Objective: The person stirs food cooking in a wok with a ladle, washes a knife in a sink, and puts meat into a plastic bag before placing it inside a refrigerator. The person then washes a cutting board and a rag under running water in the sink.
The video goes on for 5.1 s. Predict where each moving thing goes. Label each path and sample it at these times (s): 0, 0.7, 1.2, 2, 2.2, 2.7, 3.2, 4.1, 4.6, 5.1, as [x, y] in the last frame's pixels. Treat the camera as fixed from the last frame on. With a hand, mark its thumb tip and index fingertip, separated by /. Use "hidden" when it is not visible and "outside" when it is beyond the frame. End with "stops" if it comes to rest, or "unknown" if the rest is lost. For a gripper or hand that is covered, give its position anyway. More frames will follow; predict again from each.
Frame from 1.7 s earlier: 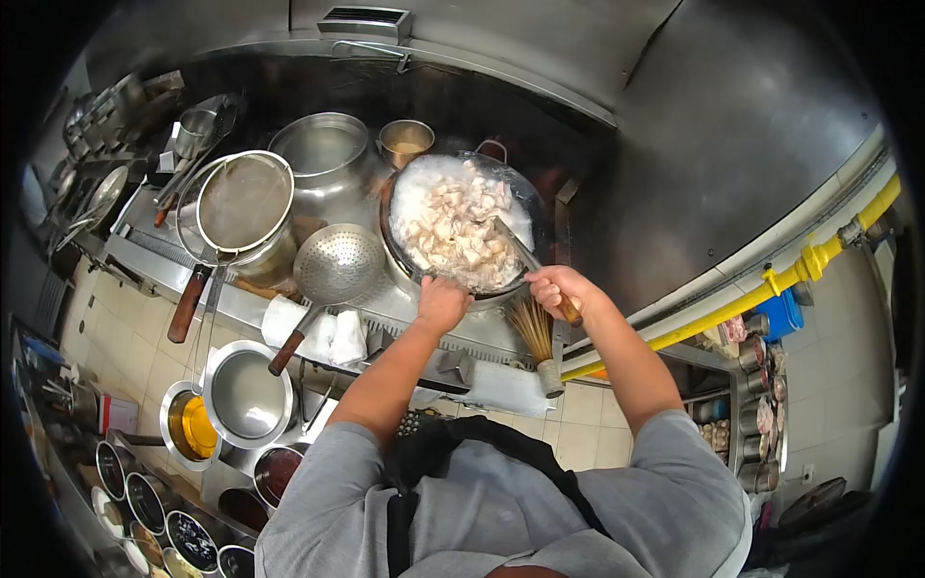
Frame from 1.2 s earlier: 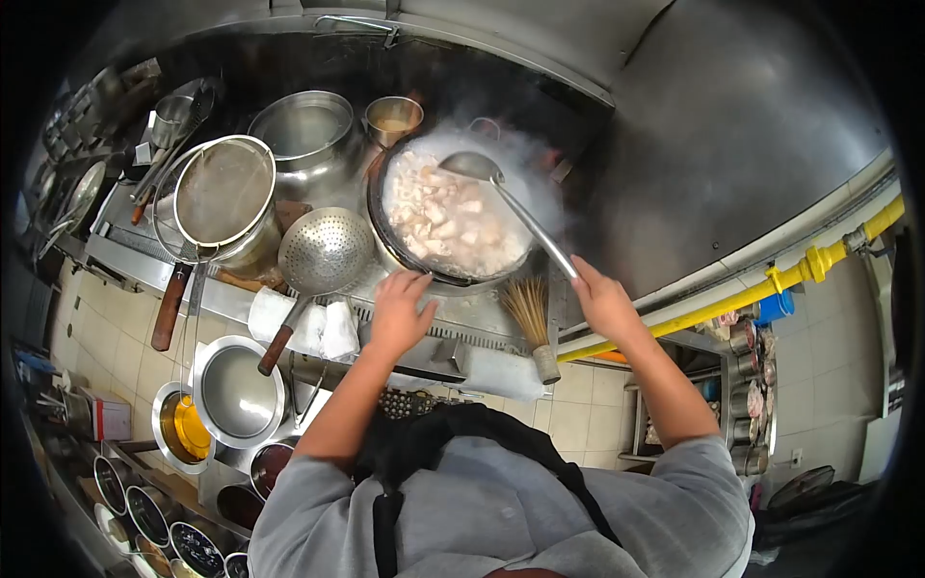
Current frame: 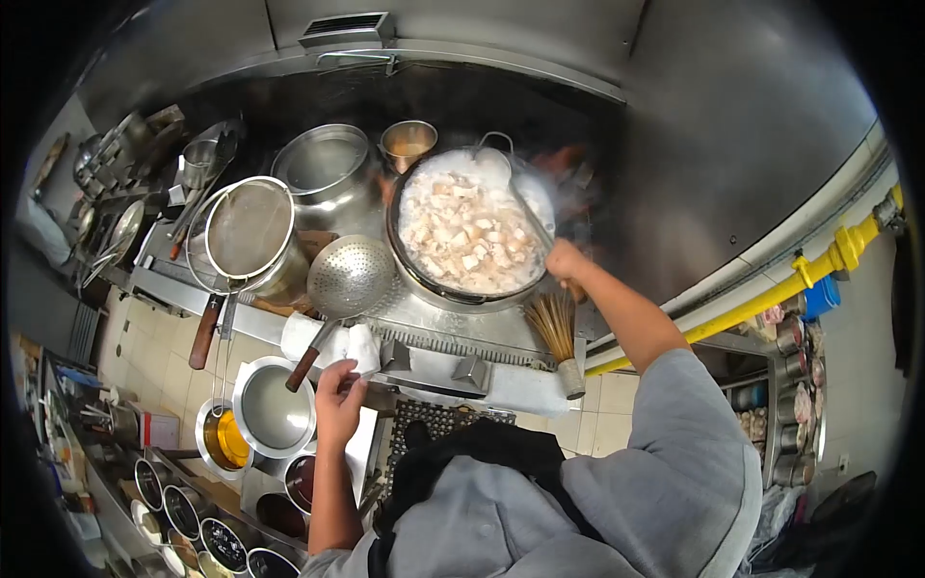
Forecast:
long metal ladle with wooden grip: [529, 217] [548, 244] [536, 276] [459, 198] [487, 194] [532, 244] [496, 248] [516, 250] [530, 238] [539, 293]
left hand: [362, 383]/[355, 366] [348, 385]/[342, 369] [363, 360]/[359, 343] [357, 392]/[352, 377] [365, 391]/[359, 376] [390, 365]/[385, 346] [384, 365]/[380, 345] [355, 399]/[349, 384] [383, 367]/[379, 349] [384, 360]/[382, 341]
right hand: [552, 260]/[552, 263] [580, 292]/[586, 288] [596, 322]/[596, 301] [517, 199]/[509, 195] [559, 202]/[551, 191] [574, 286]/[573, 264] [544, 292]/[545, 280] [536, 279]/[549, 280] [578, 306]/[583, 309] [590, 345]/[592, 320]

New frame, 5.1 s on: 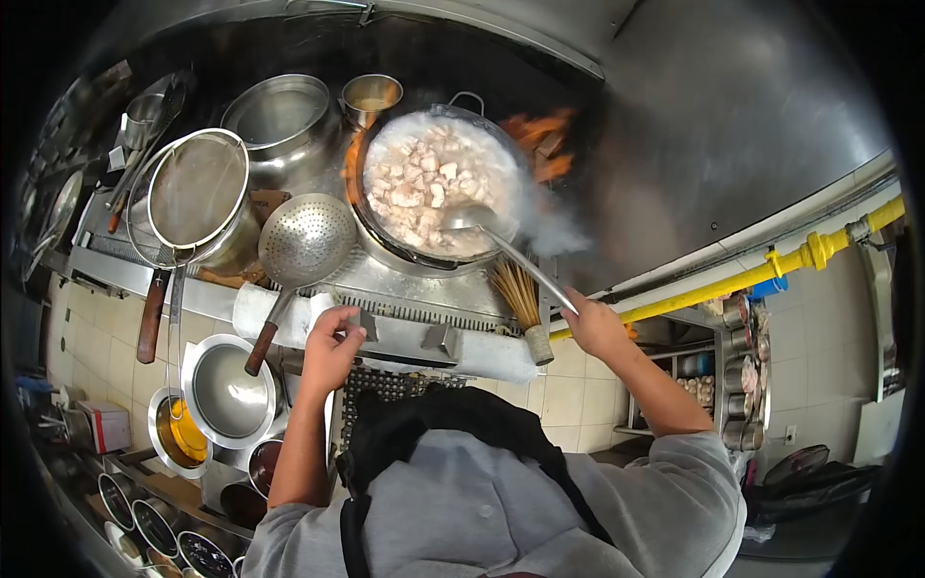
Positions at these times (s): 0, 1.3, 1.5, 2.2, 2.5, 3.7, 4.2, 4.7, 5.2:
long metal ladle with wooden grip: [520, 260] [484, 221] [517, 219] [487, 177] [526, 227] [518, 220] [534, 214] [550, 249] [498, 234]
black wok of meat pieces: [442, 186] [442, 186] [442, 186] [442, 186] [442, 186] [446, 184] [452, 187] [471, 193] [476, 195]
left hand: [361, 334]/[356, 313] [321, 346]/[316, 325] [327, 351]/[322, 331] [375, 345]/[367, 325] [405, 333]/[400, 311] [465, 275]/[448, 274] [463, 272]/[446, 276] [472, 271]/[454, 273] [473, 272]/[455, 272]
right hand: [572, 314]/[574, 289] [507, 236]/[505, 239] [546, 248]/[546, 249] [557, 214]/[545, 184] [579, 271]/[572, 243] [554, 268]/[550, 251] [568, 269]/[571, 239] [586, 298]/[582, 268] [528, 298]/[527, 268]

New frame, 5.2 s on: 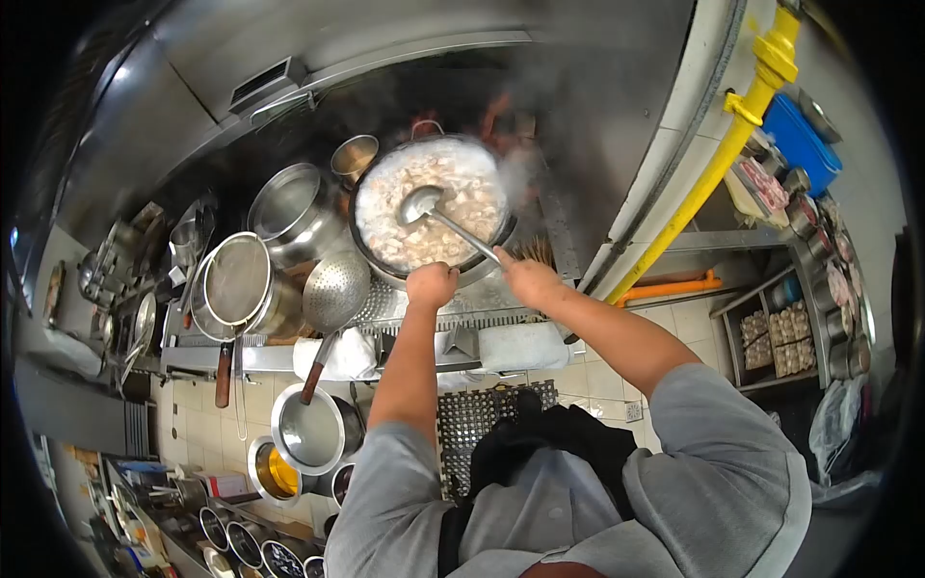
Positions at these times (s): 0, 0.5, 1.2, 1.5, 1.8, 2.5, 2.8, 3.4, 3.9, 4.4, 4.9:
long metal ladle with wooden grip: [460, 231] [507, 271] stops
black wok of meat pieces: [432, 205] [477, 197] [504, 238] stops
steel cleaver knife: hidden [745, 182] [745, 182] [745, 182] [740, 175] [664, 143] [674, 148] [702, 162] [740, 163] [751, 187] [723, 365]
left hand: [457, 272]/[445, 278] [483, 260]/[467, 253] [731, 248]/[728, 237] [690, 135]/[680, 134] [668, 100]/[671, 101] [697, 142]/[681, 135] [694, 137]/[678, 131] [676, 146]/[660, 135] [669, 137]/[673, 129] [716, 210]/[706, 207] [674, 493]/[669, 493]
right hand: [509, 279]/[503, 251] [636, 337]/[631, 322] [747, 335]/[748, 330] [763, 204]/[764, 196] [757, 196]/[757, 192] [697, 151]/[694, 149] [691, 157]/[688, 157] [717, 167]/[716, 168] [760, 177]/[755, 178] [775, 208]/[771, 206] [760, 322]/[748, 317]

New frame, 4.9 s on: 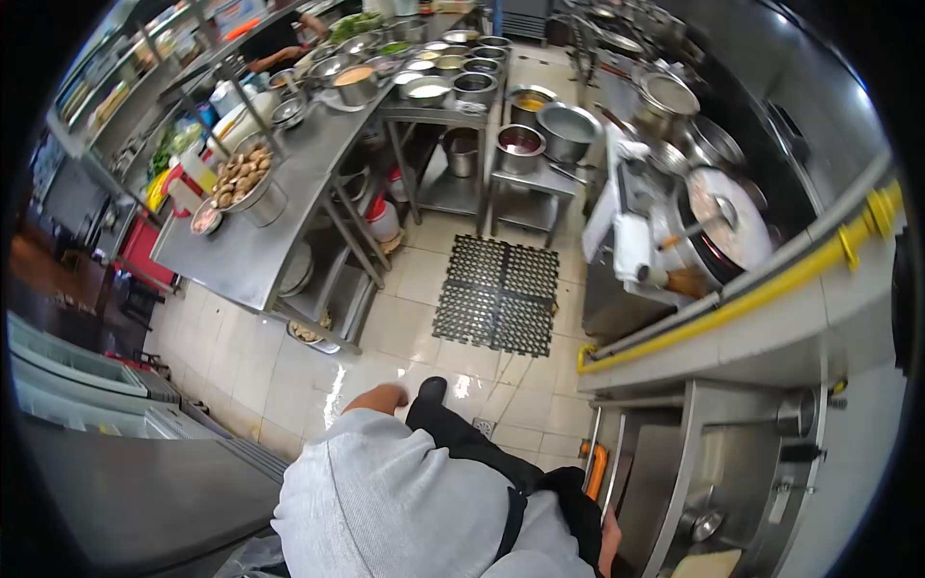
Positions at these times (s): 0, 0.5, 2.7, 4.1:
steel cleaver knife: [603, 399] [425, 218] hidden hidden
left hand: [400, 401]/[401, 399] [326, 367]/[329, 373] [501, 401]/[509, 405] [715, 562]/[709, 563]
right hand: [595, 518]/[606, 502] [429, 243]/[430, 225] [170, 223]/[154, 200] [538, 560]/[532, 563]

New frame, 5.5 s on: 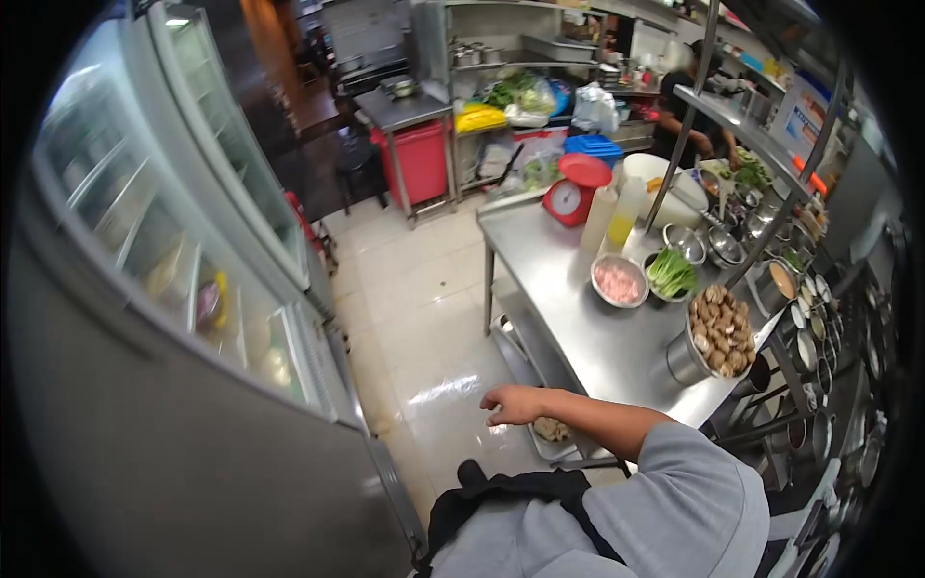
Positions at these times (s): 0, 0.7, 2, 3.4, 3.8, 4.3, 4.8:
clear plastic bag: hidden hidden hidden [602, 108] [598, 101] [597, 141] [508, 144]
left hand: [418, 539]/[414, 538] [346, 317]/[343, 319] [476, 169]/[475, 175] [605, 112]/[600, 114] [592, 98]/[592, 102] [586, 143]/[588, 145] [522, 124]/[520, 128]
right hand: [489, 421]/[485, 404] [685, 121]/[700, 132] [726, 174]/[735, 194] [610, 151]/[612, 154] [599, 153]/[600, 157] [581, 152]/[583, 159] [493, 156]/[495, 168]

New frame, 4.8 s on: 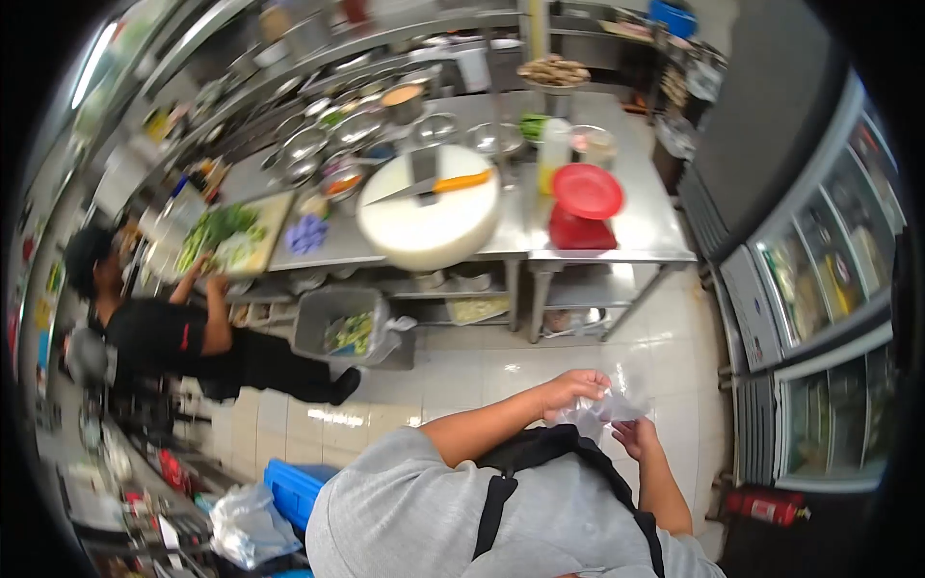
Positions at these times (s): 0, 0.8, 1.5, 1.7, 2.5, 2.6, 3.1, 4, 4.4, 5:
slab of raw pork: hidden hidden hidden hidden [637, 27] [637, 27] [637, 27] [634, 31] [633, 23] [629, 3]
clear plastic bag: [607, 405] [758, 248] [745, 161] [713, 138] [661, 78] [652, 70] [609, 42] [593, 6] [598, 0] outside
left hand: [597, 392]/[603, 384] [742, 250]/[738, 244] [736, 145]/[731, 147] [707, 119]/[702, 120] [649, 71]/[651, 72] [632, 57]/[635, 59] [602, 31]/[593, 25] outside outside outside
right hand: [626, 408]/[618, 405] [775, 257]/[774, 258] [753, 157]/[747, 152] [719, 134]/[716, 135] [671, 80]/[670, 81] [668, 75]/[668, 76] [607, 34]/[607, 35] [642, 32]/[643, 35] [638, 20]/[642, 23] [632, 1]/outside

